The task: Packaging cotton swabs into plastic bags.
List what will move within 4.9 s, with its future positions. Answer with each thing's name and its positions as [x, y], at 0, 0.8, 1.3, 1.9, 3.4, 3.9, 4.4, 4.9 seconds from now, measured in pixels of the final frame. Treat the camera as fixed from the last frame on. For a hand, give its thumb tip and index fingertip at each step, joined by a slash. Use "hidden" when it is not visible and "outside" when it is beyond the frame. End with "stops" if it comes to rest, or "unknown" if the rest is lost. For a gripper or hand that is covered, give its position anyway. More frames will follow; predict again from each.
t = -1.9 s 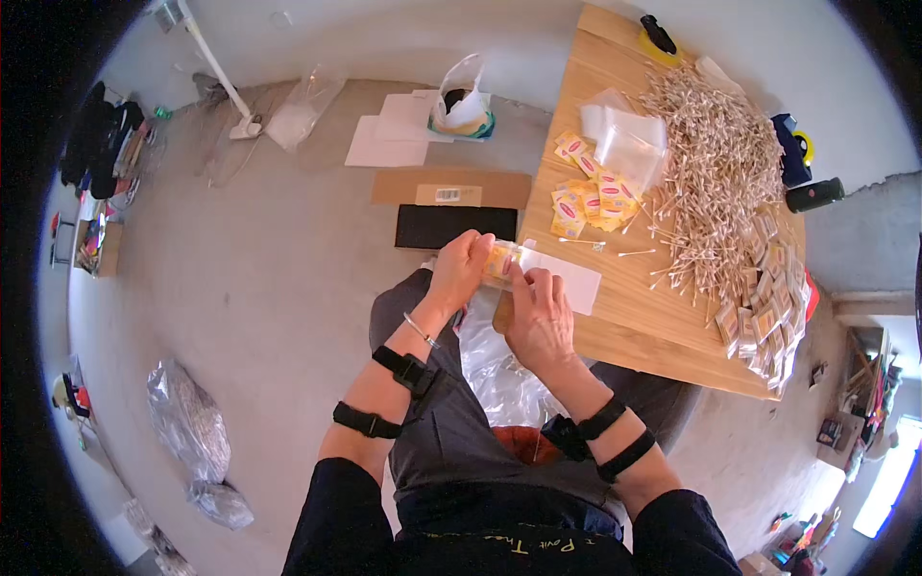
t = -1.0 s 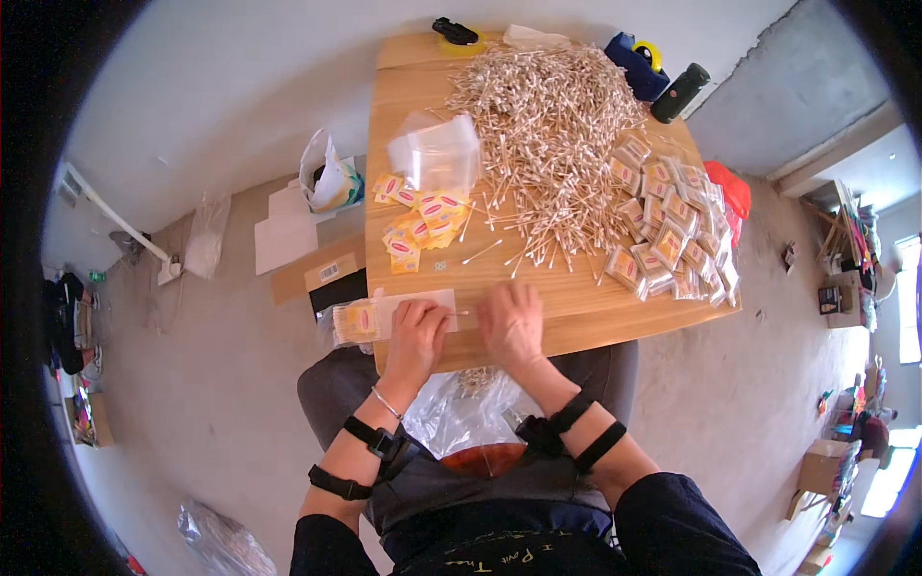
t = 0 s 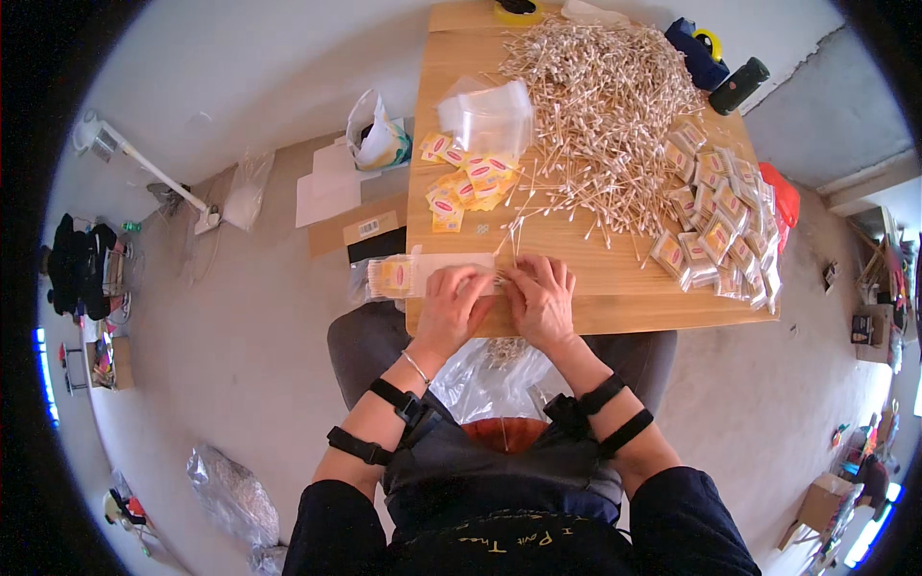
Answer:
left hand: [487, 299]/[490, 274] [489, 295]/[490, 257] [490, 297]/[487, 257] [494, 299]/[491, 261] [495, 295]/[490, 251] [497, 294]/[495, 255] [496, 295]/[494, 255] [496, 296]/[474, 241]
right hand: [515, 288]/[507, 267] [526, 291]/[522, 273] [514, 300]/[497, 281] [521, 287]/[502, 262] [543, 271]/[554, 263] [567, 258]/[569, 253] [552, 245]/[551, 239] [516, 282]/[505, 259]

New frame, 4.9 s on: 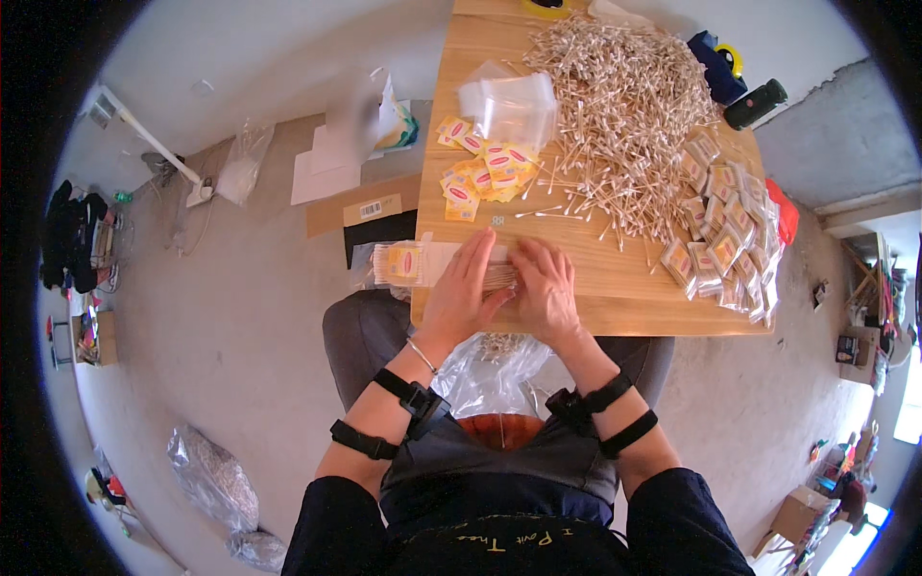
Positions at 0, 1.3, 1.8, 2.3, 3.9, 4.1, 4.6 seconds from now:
bunch of cotton swabs: [500, 268] [476, 265] [473, 265] [474, 266] [483, 265] stops
left hand: [506, 290]/[489, 232] [441, 255]/[438, 226] [433, 252]/[433, 224] [435, 261]/[434, 231] [443, 266]/[437, 239] [449, 267]/[441, 239] [468, 264]/[457, 231]
right hand: [526, 277]/[517, 253] [473, 312]/[495, 256] [483, 299]/[492, 246] [505, 258]/[503, 250] [519, 300]/[519, 297] [521, 266]/[522, 261] [516, 255]/[519, 252]

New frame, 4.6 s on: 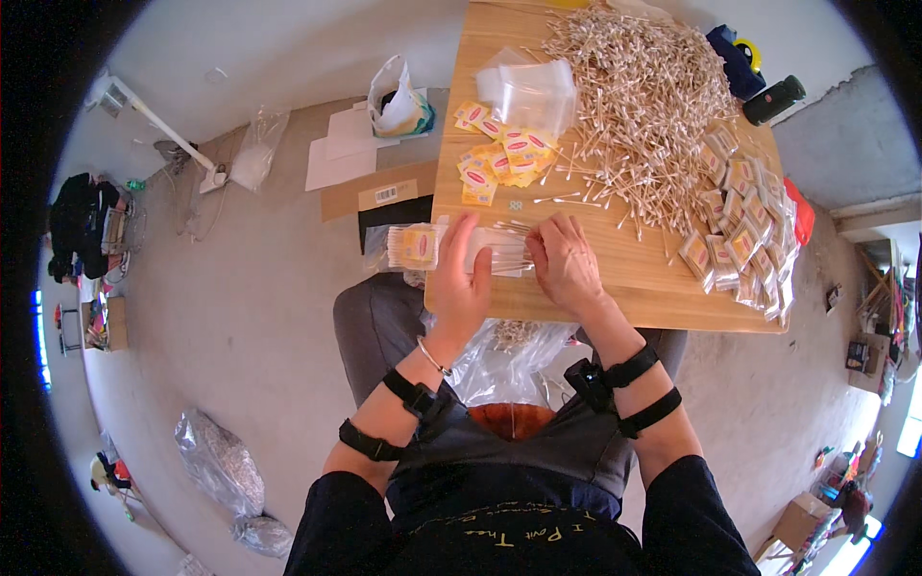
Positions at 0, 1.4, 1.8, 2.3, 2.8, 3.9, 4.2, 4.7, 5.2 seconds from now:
left hand: [483, 248]/[472, 215] [513, 251]/[509, 231] [487, 248]/[474, 211] [473, 242]/[471, 211] unknown
right hand: [532, 242]/[534, 238] [548, 240]/[544, 223] [524, 251]/[519, 228] [504, 274]/[516, 233] [491, 304]/[509, 248] [530, 237]/[538, 203] [523, 241]/[528, 210] [583, 218]/[585, 197] [527, 239]/[533, 206]

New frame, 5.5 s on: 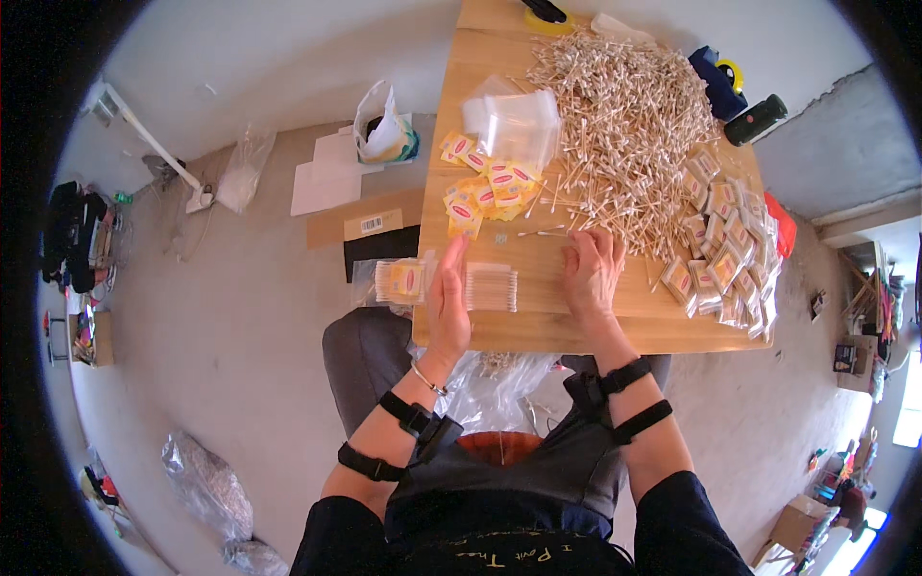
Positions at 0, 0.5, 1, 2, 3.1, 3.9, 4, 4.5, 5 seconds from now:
left hand: [443, 267]/[455, 236] [433, 266]/[449, 237] [452, 268]/[462, 237] [484, 331]/[485, 303] [483, 323]/[486, 291] [486, 316]/[485, 282] [486, 315]/[484, 280] [486, 310]/[481, 273] [484, 306]/[481, 265]
right hand: [567, 250]/[572, 231] [508, 267]/[510, 260] [518, 263]/[514, 237] [477, 339]/[504, 261] [482, 332]/[503, 261] [485, 320]/[503, 264] [484, 321]/[502, 263] [478, 330]/[502, 264] unknown

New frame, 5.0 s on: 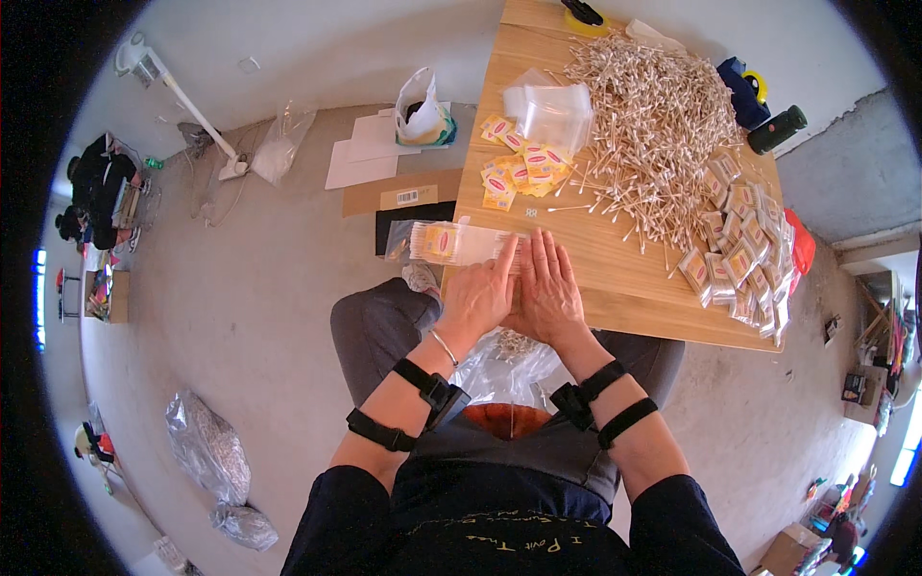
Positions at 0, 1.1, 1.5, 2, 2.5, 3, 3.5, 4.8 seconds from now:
bunch of cotton swabs: [513, 251] [508, 253] [504, 253] [502, 253] [497, 253] [494, 253] [473, 252] [462, 247]
left hand: [509, 277]/[510, 238] [485, 238]/[489, 213] [489, 233]/[493, 208] [486, 231]/[497, 207] [477, 235]/[492, 213] [471, 234]/[483, 214] [423, 227]/[415, 204] [396, 218]/[426, 197]

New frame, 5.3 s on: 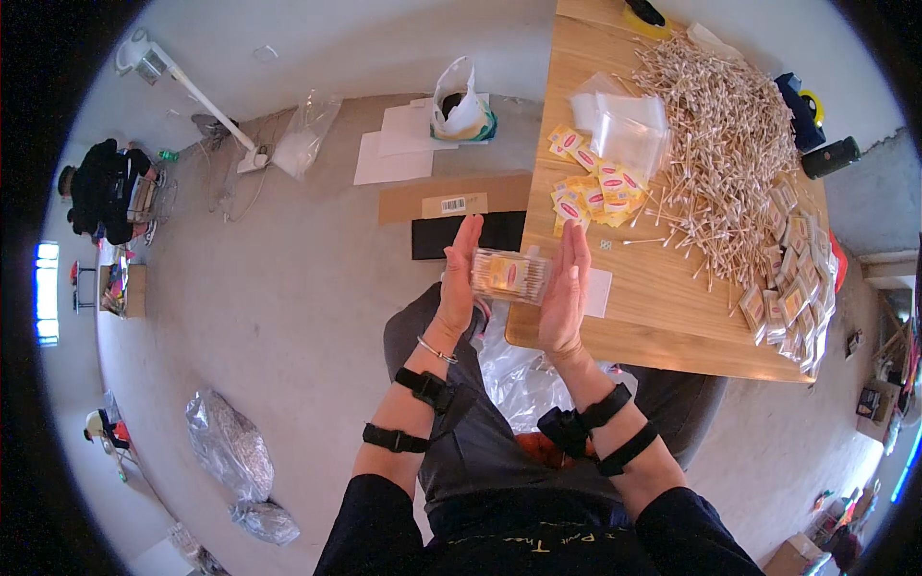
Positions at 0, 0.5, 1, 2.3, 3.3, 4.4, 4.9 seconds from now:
bunch of cotton swabs: hidden hidden hidden [644, 276] [607, 286] [608, 302] [609, 301]
right hand: [569, 266]/[576, 224] [567, 264]/[569, 220] [514, 261]/[536, 217] [671, 288]/[683, 263] [618, 274]/[628, 266] [628, 284]/[627, 270] [633, 286]/[634, 283]

